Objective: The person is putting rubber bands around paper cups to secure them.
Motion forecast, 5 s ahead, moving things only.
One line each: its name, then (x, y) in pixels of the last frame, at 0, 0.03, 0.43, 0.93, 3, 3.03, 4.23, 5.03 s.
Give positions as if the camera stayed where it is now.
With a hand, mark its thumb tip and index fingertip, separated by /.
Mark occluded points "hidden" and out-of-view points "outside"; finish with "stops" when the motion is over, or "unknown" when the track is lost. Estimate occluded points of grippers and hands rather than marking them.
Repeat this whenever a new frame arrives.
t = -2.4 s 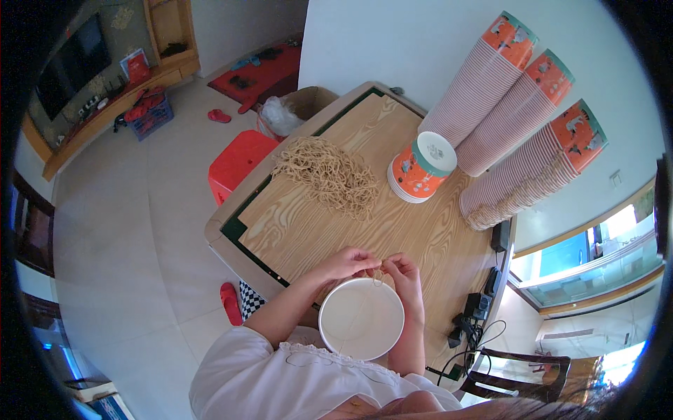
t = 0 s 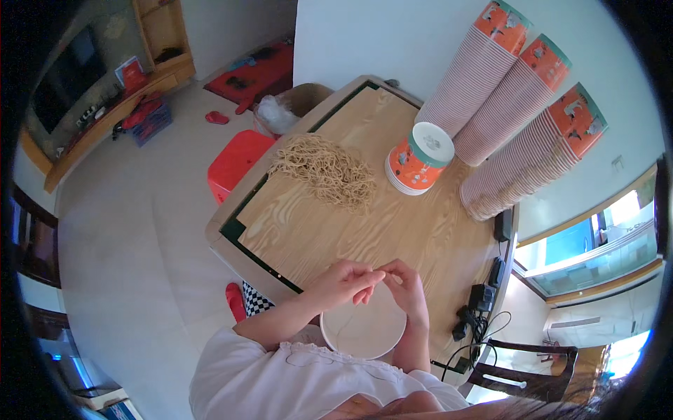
thin tan string: (352, 311) (353, 311) (356, 312) (371, 274) (345, 287) (345, 287) (346, 291) (349, 292)
left hand: (381, 280)/(370, 297) (380, 278)/(370, 296) (386, 268)/(377, 297) (369, 271)/(372, 266) (371, 258)/(371, 258) (370, 254)/(371, 254) (371, 271)/(372, 269) (370, 258)/(376, 262)

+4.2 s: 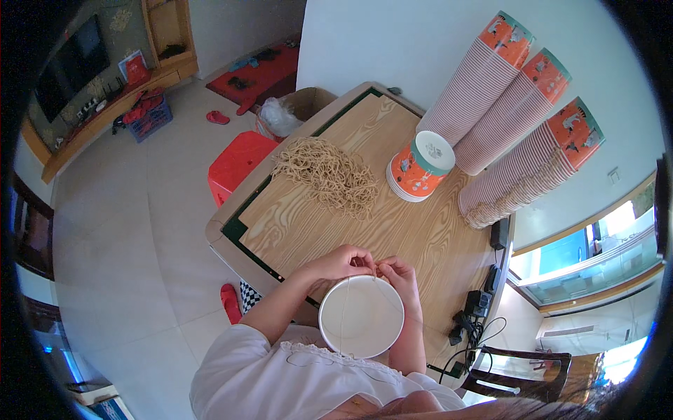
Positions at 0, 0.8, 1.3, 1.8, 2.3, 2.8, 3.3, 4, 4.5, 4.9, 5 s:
thin tan string: (346, 294) (349, 295) (352, 295) (352, 293) (352, 295) (350, 295) (351, 295) (363, 295) stops
left hand: (371, 274)/(372, 273) (371, 261)/(376, 266) (373, 271)/(376, 270) (373, 266)/(376, 267) (369, 260)/(372, 260) (364, 256)/(367, 257) (354, 257)/(360, 254) (370, 267)/(373, 263) stops
right hand: (381, 266)/(379, 266) (380, 272)/(382, 270) (377, 274)/(382, 264) (380, 269)/(384, 261) (381, 270)/(383, 266) (383, 273)/(372, 275) (382, 272)/(373, 276) (381, 280)/(383, 267) (385, 276)/(388, 269) (387, 272)/(389, 264) (382, 271)/(385, 264)

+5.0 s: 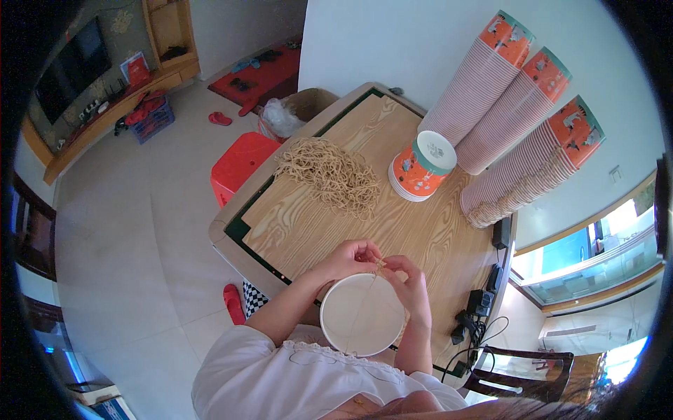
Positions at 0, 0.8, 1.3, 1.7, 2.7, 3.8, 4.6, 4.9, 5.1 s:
orange paper bucket cup: (363, 315) (363, 314) (364, 311) (366, 313) (370, 320) (368, 320) (364, 307) (359, 293) (358, 286)
thin tan string: (367, 294) (365, 295) (384, 296) (385, 299) (384, 304) (384, 309) (403, 300) (405, 295) (402, 285)
left hand: (376, 269)/(378, 260) (375, 266)/(376, 262) (377, 263)/(378, 265) (377, 258)/(380, 258) (376, 274)/(379, 275) (361, 281)/(365, 280) (343, 280)/(341, 274) (336, 264)/(333, 261) (335, 256)/(333, 252)
right hand: (384, 270)/(387, 263) (383, 272)/(388, 261) (386, 272)/(389, 265) (391, 269)/(392, 266) (392, 268)/(392, 267) (397, 272)/(396, 270) (410, 274)/(411, 269) (406, 279)/(409, 269) (400, 275)/(401, 266)

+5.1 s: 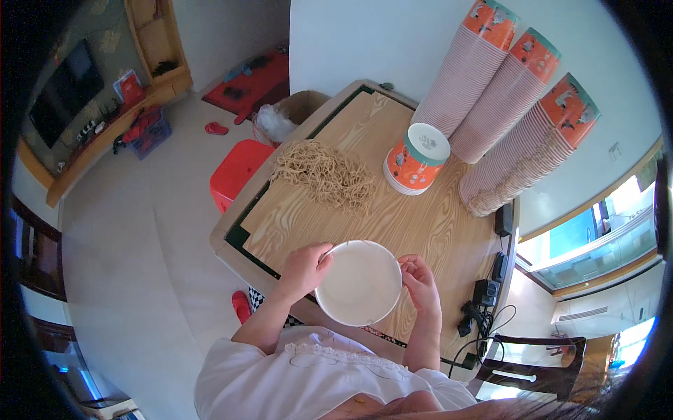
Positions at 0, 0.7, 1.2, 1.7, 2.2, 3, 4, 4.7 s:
orange paper bucket cup: (357, 283) (369, 264) (372, 241) (452, 180) (613, 79) (583, 106) (572, 107) (572, 107)
thin tan string: (403, 279) (391, 248) (381, 220) (455, 219) hidden hidden hidden hidden
left hand: (332, 256)/(330, 251) (339, 240)/(340, 231) (332, 232)/(337, 217) (419, 216)/(427, 178) (594, 70)/(591, 60) (563, 106)/(562, 89) (474, 134)/(477, 117) (353, 170)/(350, 170)
right hand: (400, 270)/(401, 261) (406, 251)/(403, 239) (426, 238)/(426, 224) (466, 226)/(478, 199) (613, 111)/(636, 102) (583, 136)/(598, 125) (583, 179)/(590, 173) (449, 189)/(448, 183)

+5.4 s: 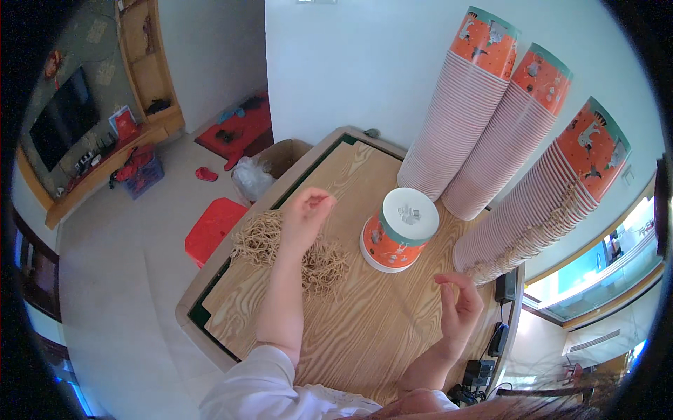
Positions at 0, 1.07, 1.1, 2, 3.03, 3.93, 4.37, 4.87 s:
orange paper bucket cup: (400, 229) (398, 219) (398, 219) (392, 205) (369, 357) (346, 411) stops
thin tan string: (330, 215) hidden hidden hidden hidden (360, 348) (346, 336) (321, 380)
left hand: (329, 202)/(327, 200) (373, 270)/(374, 255) (373, 270)/(374, 255) (373, 269)/(373, 245) (333, 343)/(328, 333) (358, 358)/(370, 332) (281, 313)/(290, 311) (293, 339)/(307, 370)
right hand: (443, 287)/(443, 279) (414, 233)/(418, 229) (414, 232)/(418, 228) (412, 211)/(414, 210) (397, 356)/(396, 348) (372, 358)/(373, 344) (411, 359)/(407, 361) (365, 372)/(368, 358)

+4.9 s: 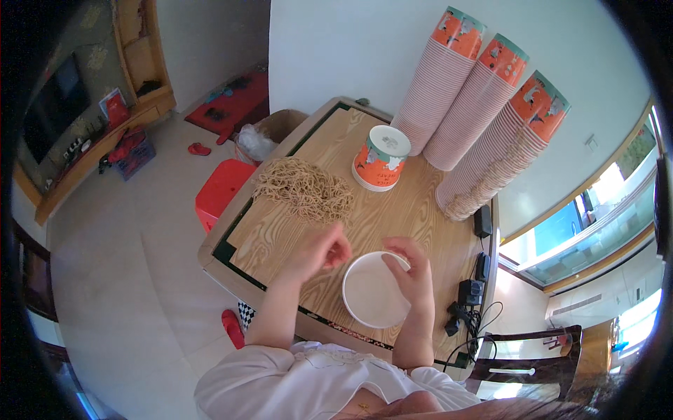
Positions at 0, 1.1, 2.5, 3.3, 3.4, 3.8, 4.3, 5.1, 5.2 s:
orange paper bucket cup: (377, 290) (378, 296) (382, 296) (350, 289) (351, 289) (352, 286) (353, 284) (367, 310) (368, 310)
thin tan string: (355, 259) (388, 262) (385, 269) (381, 265) (381, 265) (381, 262) (385, 259) (384, 270) (386, 265)
left hand: (333, 222)/(342, 255) (387, 265)/(385, 263) (389, 267)/(387, 264) (381, 270)/(380, 267) (380, 270)/(379, 266) (379, 266)/(378, 263) stops
right hand: (386, 257)/(387, 244) (394, 260)/(394, 268) (414, 271)/(420, 261) (384, 280)/(387, 263) (384, 280)/(386, 263) (392, 272)/(387, 266) (389, 264)/(386, 263) (396, 260)/(395, 262) (394, 260)/(393, 262)

